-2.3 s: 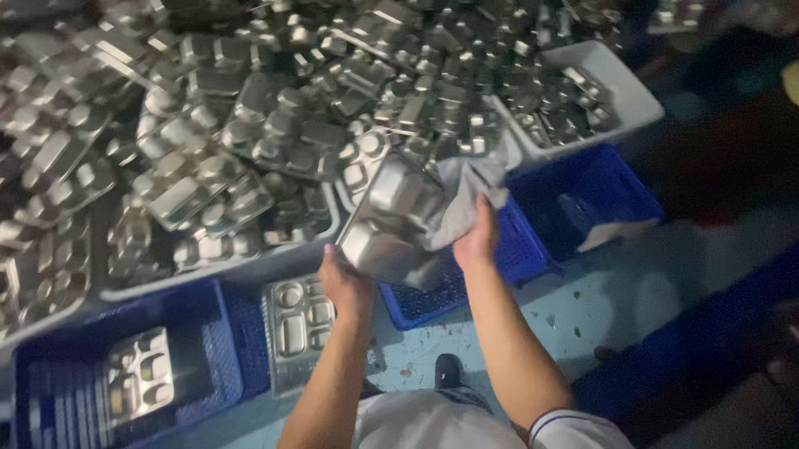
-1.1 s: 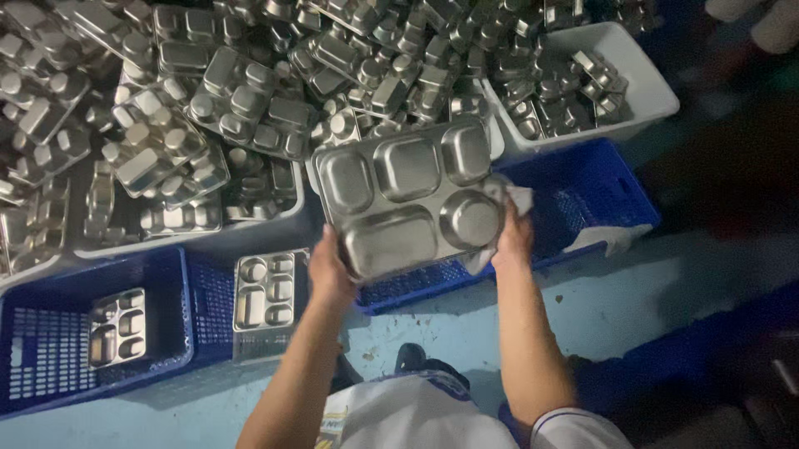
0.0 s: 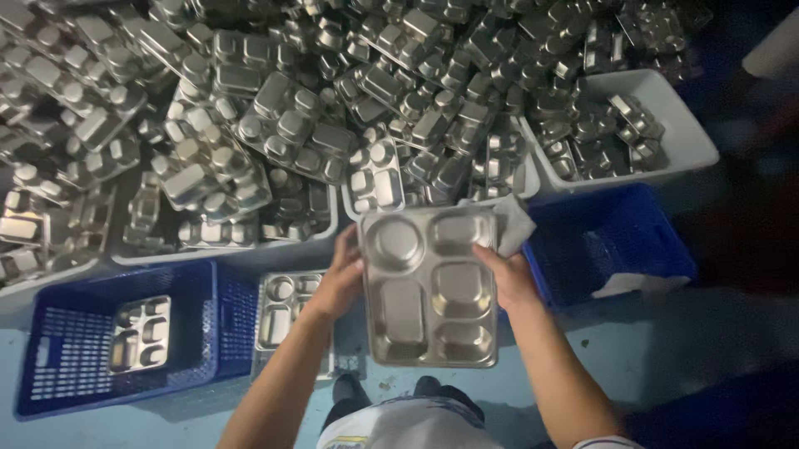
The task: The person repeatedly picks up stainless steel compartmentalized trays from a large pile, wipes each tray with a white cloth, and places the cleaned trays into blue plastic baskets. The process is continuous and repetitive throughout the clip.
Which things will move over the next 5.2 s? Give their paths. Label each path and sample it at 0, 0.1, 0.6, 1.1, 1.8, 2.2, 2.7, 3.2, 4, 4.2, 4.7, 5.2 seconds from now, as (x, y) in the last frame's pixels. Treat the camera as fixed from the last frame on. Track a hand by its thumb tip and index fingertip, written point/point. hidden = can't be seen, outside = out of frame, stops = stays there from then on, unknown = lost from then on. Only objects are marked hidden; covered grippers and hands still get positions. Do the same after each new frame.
white cloth: (509, 224) (505, 222) (462, 230) (388, 223) (352, 244) (417, 246) (457, 224) (458, 273) (502, 219) (503, 237) (551, 209) (538, 221)
steel compartment tray: (431, 287) (422, 286) (379, 287) (350, 288) (352, 258) (384, 219) (406, 206) (406, 219) (421, 233) (421, 239) (462, 242) (441, 255)
left hand: (366, 262)/(358, 222) (350, 254)/(373, 220) (302, 256)/(341, 230) (286, 269)/(318, 230) (312, 262)/(325, 220) (309, 224)/(338, 188) (334, 215)/(356, 181) (347, 216)/(361, 184) (363, 234)/(384, 196) (364, 233)/(384, 195) (475, 304)/(477, 241) (361, 219)/(381, 224)
right hand: (477, 246)/(481, 225) (467, 250)/(479, 220) (444, 232)/(476, 205) (347, 284)/(368, 223) (310, 310)/(319, 261) (417, 247)/(427, 220) (444, 246)/(461, 215) (451, 282)/(454, 255) (492, 214)/(497, 201) (495, 232)/(498, 223) (533, 212)/(525, 206) (524, 225)/(530, 208)

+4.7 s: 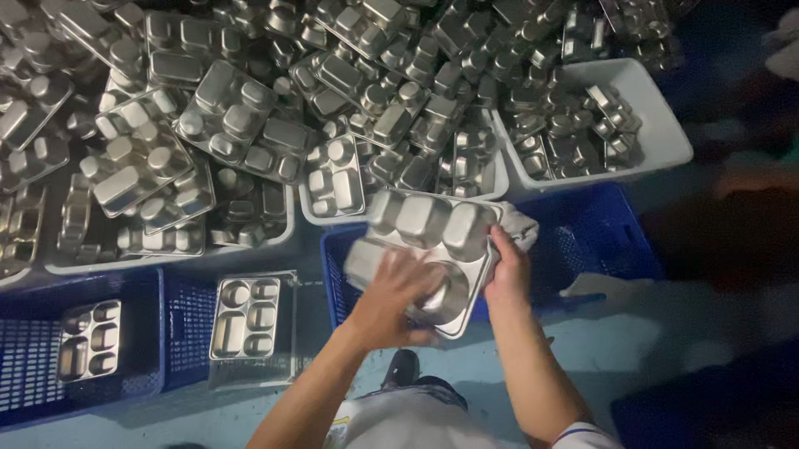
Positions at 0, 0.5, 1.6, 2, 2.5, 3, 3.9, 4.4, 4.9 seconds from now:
white cloth: (517, 228) (504, 238) (443, 226) (427, 280) (490, 254) (461, 256) (313, 376) (292, 351) (327, 301)
steel compartment tray: (424, 259) (404, 270) (384, 235) (369, 224) (420, 221) (391, 226) (261, 355) (237, 324) (237, 324)
left hand: (429, 336)/(430, 273) (316, 236)/(339, 239) (305, 244)/(328, 235) (295, 251)/(323, 242) (384, 267)/(352, 236) (339, 273)/(345, 247) (219, 380)/(232, 376) (262, 362)/(262, 346) (289, 308)/(302, 305)
right hand: (497, 233)/(491, 223) (490, 242)/(497, 223) (432, 227)/(453, 201) (452, 257)/(445, 250) (461, 258)/(467, 242) (448, 259)/(452, 242) (302, 364)/(314, 356) (294, 341)/(293, 340) (351, 301)/(356, 289)

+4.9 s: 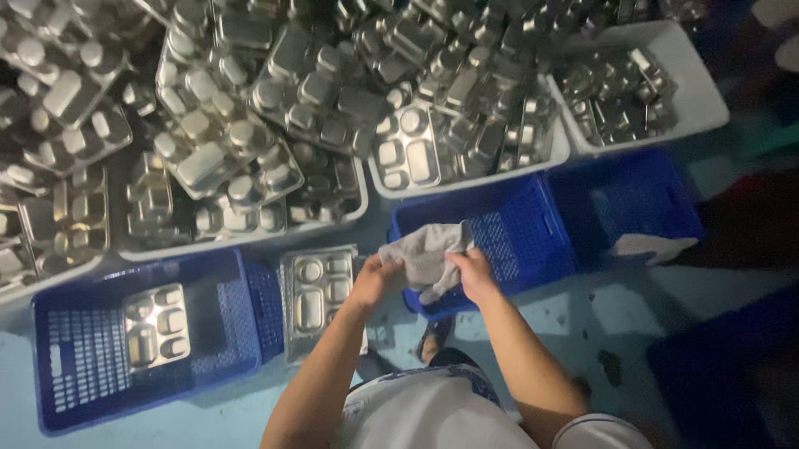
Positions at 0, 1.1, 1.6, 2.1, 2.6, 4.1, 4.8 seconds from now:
white cloth: (427, 256) (401, 204) (377, 181) (376, 184) (407, 108) (525, 212) (482, 131)
steel compartment tray: (318, 102) (318, 102) (310, 116) (309, 104) (362, 100) (501, 116) (476, 184)
left hand: (401, 262)/(409, 259) (429, 224)/(425, 221) (291, 160)/(280, 176) (272, 146)/(288, 153) (325, 152)/(327, 157) (427, 142)/(406, 122) (466, 190)/(448, 176)
right hand: (447, 255)/(445, 245) (422, 203)/(410, 213) (389, 176)/(382, 182) (387, 184)/(380, 187) (398, 120)/(409, 115) (526, 189)/(527, 176) (469, 177)/(468, 167)

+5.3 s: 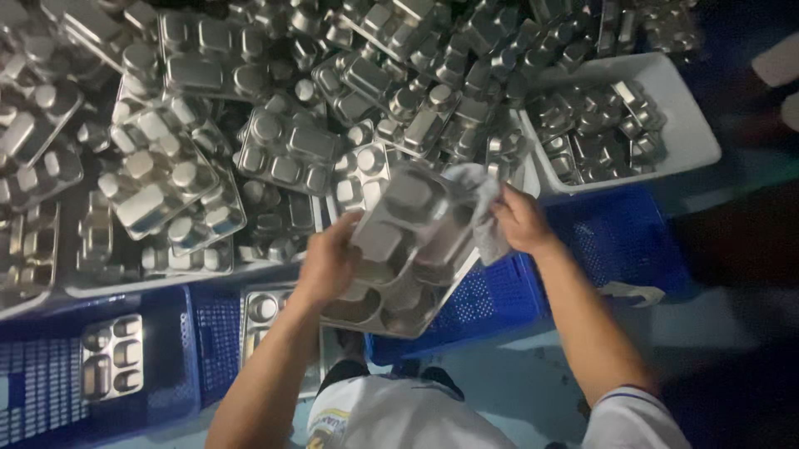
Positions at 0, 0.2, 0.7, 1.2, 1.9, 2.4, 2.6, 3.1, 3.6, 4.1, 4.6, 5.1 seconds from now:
white cloth: (482, 206) (495, 211) (390, 280) (335, 308) (349, 371) (363, 271) (370, 255) (363, 238) (331, 183) (357, 236) (419, 288) (455, 234)
steel compartment tray: (399, 249) (409, 228) (369, 143) (297, 222) (284, 322) stops
steel compartment tray: (287, 147) (287, 147) (287, 147) (287, 147) (287, 147) (287, 147) (287, 147) (304, 157) (290, 128) (320, 167) (391, 199) (408, 294)
left hand: (360, 256)/(371, 209) (360, 231)/(357, 191) (344, 214)/(318, 192) (253, 276)/(276, 256) (256, 392)/(239, 423) (356, 263)/(350, 263) (345, 229)/(329, 228) (304, 180)/(290, 178) (329, 201)/(331, 202) (277, 217)/(299, 206) (292, 240)/(315, 213) (365, 278)/(386, 274)
right hand: (487, 212)/(482, 189) (488, 208)/(486, 200) (421, 251)/(437, 240) (335, 287)/(361, 277) (331, 339)/(334, 350) (373, 261)/(362, 264) (376, 254)/(373, 252) (380, 236)/(372, 232) (328, 217)/(334, 188) (342, 258)/(342, 228) (431, 264)/(437, 254) (435, 252)/(465, 225)

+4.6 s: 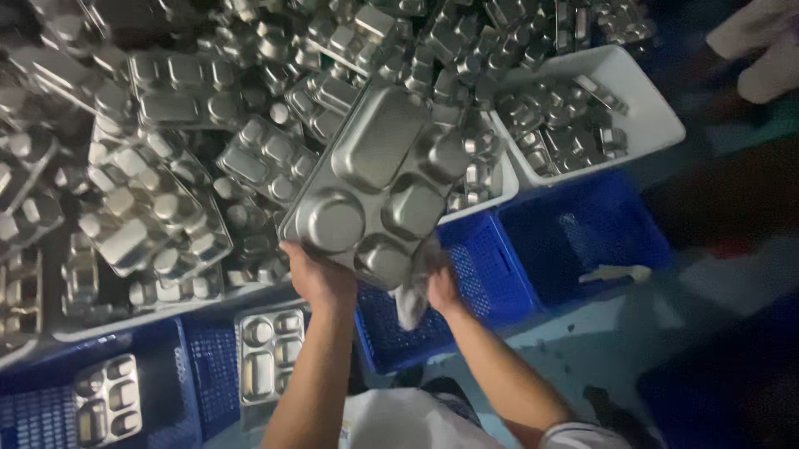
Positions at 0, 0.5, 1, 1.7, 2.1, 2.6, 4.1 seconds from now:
white cloth: (416, 289) (445, 221) (475, 248) (451, 277) (386, 344) (345, 392) (307, 212)
steel compartment tray: (378, 181) (400, 268) (367, 240) (369, 247) (329, 317) (269, 356) (273, 345)
left hand: (283, 243)/(303, 216) (360, 278)/(381, 273) (263, 264)/(286, 247) (316, 273)/(349, 261) (302, 353)/(306, 345) (261, 411)/(240, 413) (278, 212)/(287, 206)
right hand: (425, 263)/(430, 253) (427, 240)/(453, 211) (471, 216)/(459, 209) (458, 251)/(462, 249) (386, 315)/(387, 316) (344, 381)/(353, 375) (346, 203)/(343, 199)

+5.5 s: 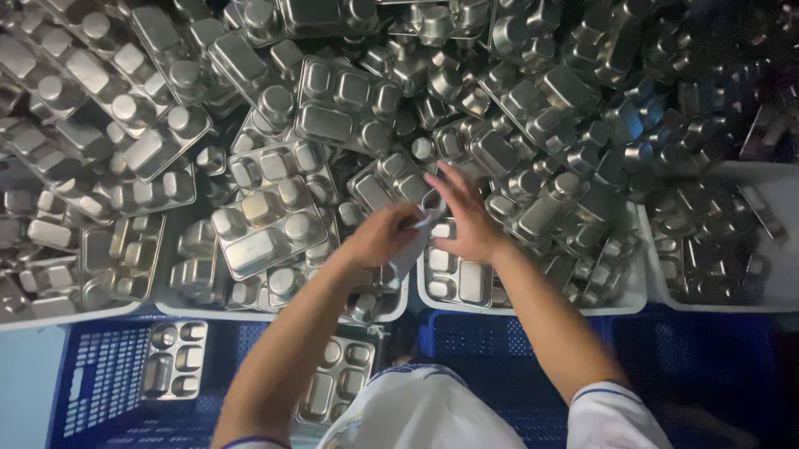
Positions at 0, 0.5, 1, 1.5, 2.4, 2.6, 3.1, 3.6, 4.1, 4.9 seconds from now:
white cloth: (412, 243) (408, 218) (421, 281) (425, 269) (464, 287) (442, 245) (539, 310) (528, 425) (428, 373) (432, 436)
steel compartment tray: (390, 185) (390, 185) (390, 185) (390, 185) (403, 209) (420, 210) (437, 307) (418, 407) outside (361, 438)
left hand: (413, 237)/(419, 223) (361, 205)/(373, 173) (399, 263)/(394, 251) (452, 292)/(451, 285) (382, 242)/(393, 239) (403, 254)/(408, 255) (374, 324)/(399, 302) (373, 427)/(388, 391) outside/(382, 413) (333, 434)/(333, 419)
right hand: (436, 235)/(438, 188) (451, 197)/(451, 176) (444, 252)/(457, 237) (442, 277)/(438, 283) (454, 303)/(453, 297) (422, 251)/(445, 236) (534, 282)/(512, 266) (523, 396)/(542, 369) (411, 397)/(410, 377) (417, 422)/(417, 413)

